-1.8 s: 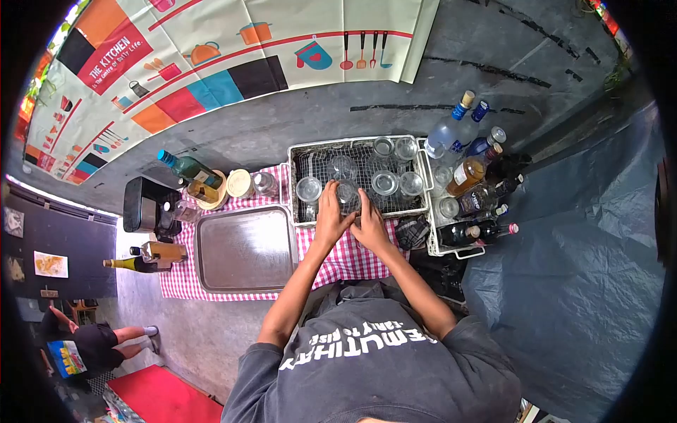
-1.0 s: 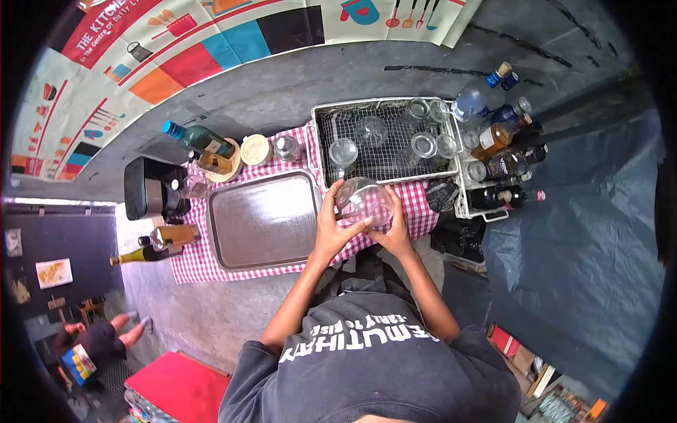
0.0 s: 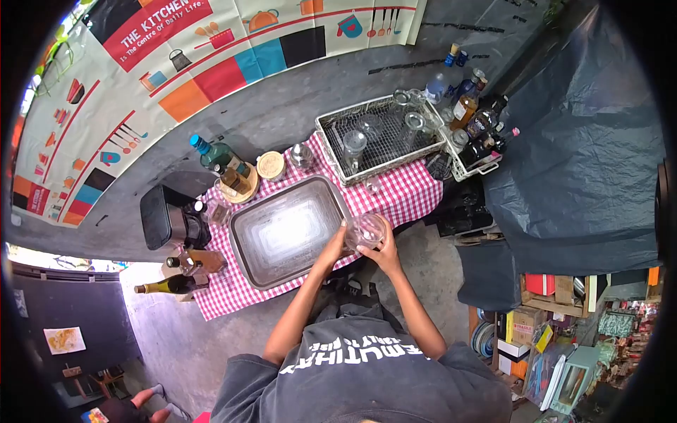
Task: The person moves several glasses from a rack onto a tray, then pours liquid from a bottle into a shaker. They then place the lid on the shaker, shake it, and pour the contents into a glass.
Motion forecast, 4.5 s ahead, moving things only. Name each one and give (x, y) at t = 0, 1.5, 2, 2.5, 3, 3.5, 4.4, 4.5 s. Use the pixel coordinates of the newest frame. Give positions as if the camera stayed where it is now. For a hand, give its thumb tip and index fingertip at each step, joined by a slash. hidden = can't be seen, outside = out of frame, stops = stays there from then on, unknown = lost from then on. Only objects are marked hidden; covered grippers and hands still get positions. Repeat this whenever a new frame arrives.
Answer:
round clear stemless glass: (365, 232) (261, 255) (249, 236) (255, 241) (260, 255) (264, 259) stops
left hand: (343, 220)/(354, 227) (260, 271)/(250, 242) (250, 251)/(233, 227) (257, 256)/(241, 232) (261, 269)/(249, 244) (264, 274)/(253, 249) (257, 299)/(254, 296) (267, 313)/(268, 311)
right hand: (358, 248)/(376, 216) (257, 269)/(269, 238) (248, 249)/(256, 220) (253, 254)/(260, 227) (259, 269)/(267, 240) (263, 273)/(269, 243) (302, 289)/(306, 281) (316, 299)/(318, 294)

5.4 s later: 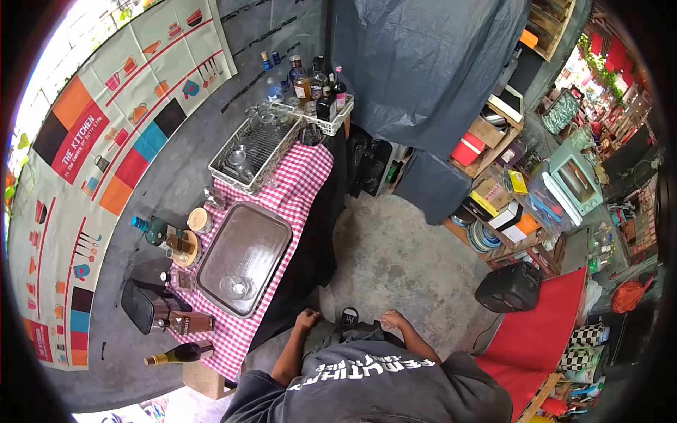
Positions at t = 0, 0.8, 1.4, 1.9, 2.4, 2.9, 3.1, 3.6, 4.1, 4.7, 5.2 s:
round clear stemless glass: hidden (244, 145) (244, 145) (244, 145) (246, 147) (235, 137) (224, 121) (219, 135) (230, 185) (261, 218) (267, 242)
left hand: (318, 313)/(315, 314) (321, 269)/(318, 268) (256, 177)/(257, 177) (227, 137)/(224, 136) (249, 157)/(238, 142) (240, 146)/(229, 127) (231, 128)/(217, 111) (228, 139)/(205, 130) (238, 187)/(214, 178) (263, 215)/(241, 214) (249, 251)/(259, 246)
right hand: (378, 315)/(380, 317) (365, 287)/(367, 289) (298, 175)/(299, 174) (249, 149)/(246, 138) (250, 154)/(246, 133) (245, 143)/(237, 122) (234, 129)/(227, 108) (232, 142)/(221, 117) (242, 194)/(230, 162) (276, 226)/(268, 196) (282, 247)/(263, 222)

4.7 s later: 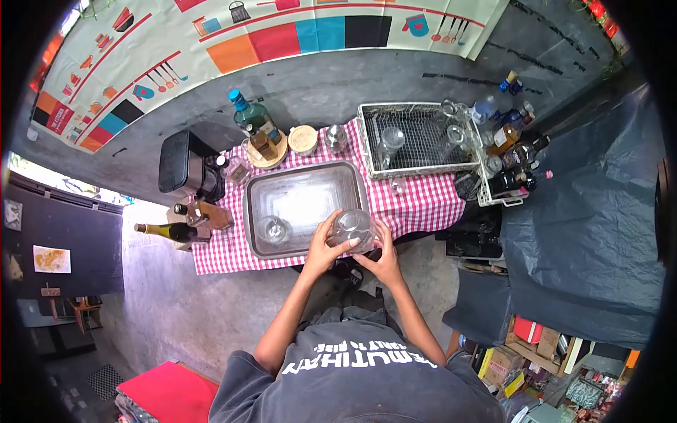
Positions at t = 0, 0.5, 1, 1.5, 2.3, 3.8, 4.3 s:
round clear stemless glass: (352, 231) (334, 251) (318, 241) (311, 228) (307, 228) stops
left hand: (355, 243)/(340, 210) (311, 250)/(324, 243) (295, 233)/(306, 238) (300, 235)/(298, 224) (280, 229)/(271, 206) (274, 284)/(274, 283) (307, 283)/(302, 282)
right hand: (355, 257)/(379, 220) (339, 279)/(350, 235) (311, 256)/(327, 225) (306, 244)/(315, 212) (303, 241)/(314, 210) (337, 283)/(356, 274) (358, 300)/(362, 300)

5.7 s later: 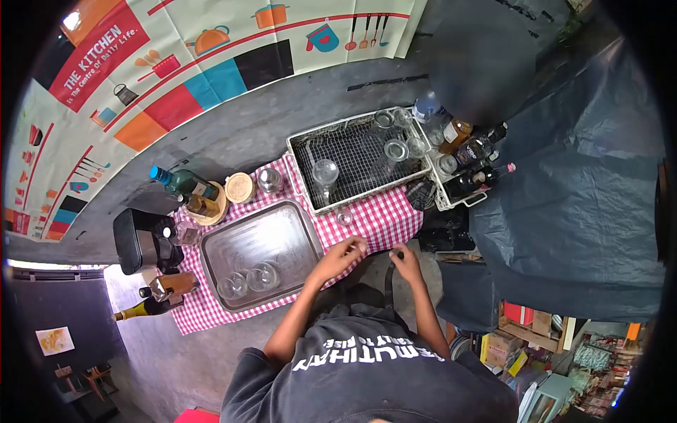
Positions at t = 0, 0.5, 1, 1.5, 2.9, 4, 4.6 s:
tall clear flared glass: (394, 153) (394, 153) (392, 155) (388, 159) (300, 263) (300, 239) (243, 245)
left hand: (364, 250)/(365, 246) (384, 178)/(379, 163) (393, 168)/(383, 148) (390, 170)/(383, 150) (278, 267)/(275, 259) (273, 246)/(296, 256) (237, 270)/(217, 243)
right hand: (390, 253)/(395, 245) (403, 175)/(408, 162) (398, 166)/(399, 151) (400, 167)/(399, 153) (320, 290)/(328, 252) (291, 263)/(296, 224) (226, 267)/(226, 234)

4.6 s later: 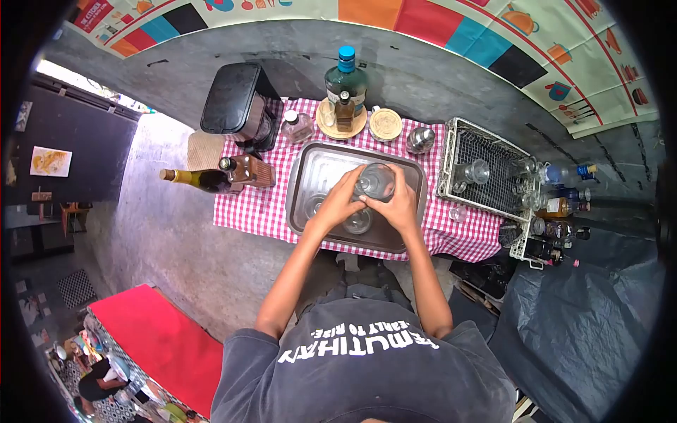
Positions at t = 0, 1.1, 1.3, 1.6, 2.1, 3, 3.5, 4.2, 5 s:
tall clear flared glass: (373, 182) (332, 171) (332, 171) (325, 173) stops
left hand: (365, 204)/(363, 166) (323, 187)/(320, 155) (322, 187)/(318, 154) (320, 188)/(308, 158) (312, 263)/(312, 262) (369, 280)/(362, 276) (400, 285)/(392, 276) (468, 252)/(465, 249) (523, 182)/(518, 170)
right hand: (364, 197)/(388, 166) (318, 186)/(335, 155) (319, 188)/(333, 155) (332, 188)/(350, 156) (387, 242)/(390, 238) (425, 290)/(423, 290) (426, 297)/(424, 297) (456, 263)/(454, 262) (514, 196)/(521, 183)

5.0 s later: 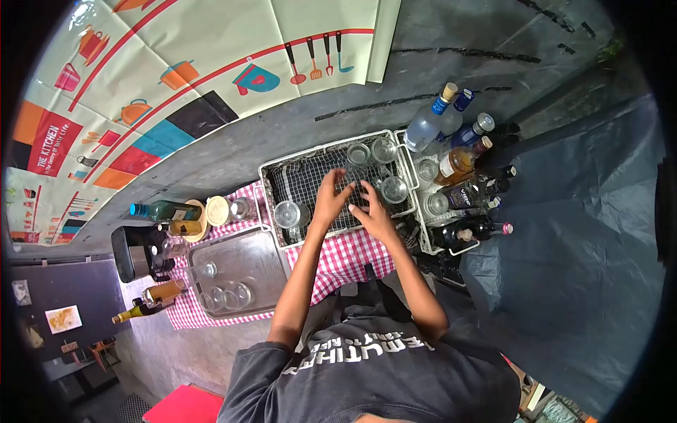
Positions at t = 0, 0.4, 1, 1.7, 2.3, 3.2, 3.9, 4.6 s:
tall clear flared glass: (358, 157) (357, 157) (345, 164) (298, 252) (281, 303) (269, 347) (210, 308) (202, 272)
left hand: (354, 185)/(345, 173) (362, 170)/(349, 145) (351, 174)/(337, 153) (304, 264)/(282, 232) (275, 304)/(262, 281) (260, 346)/(246, 329) (208, 298)/(226, 299) (205, 275)/(206, 262)
right hand: (350, 208)/(362, 182) (355, 189)/(372, 160) (345, 203)/(357, 168) (309, 276)/(312, 234) (302, 323)/(310, 291) (293, 357)/(302, 327) (215, 322)/(214, 301) (206, 281)/(196, 257)

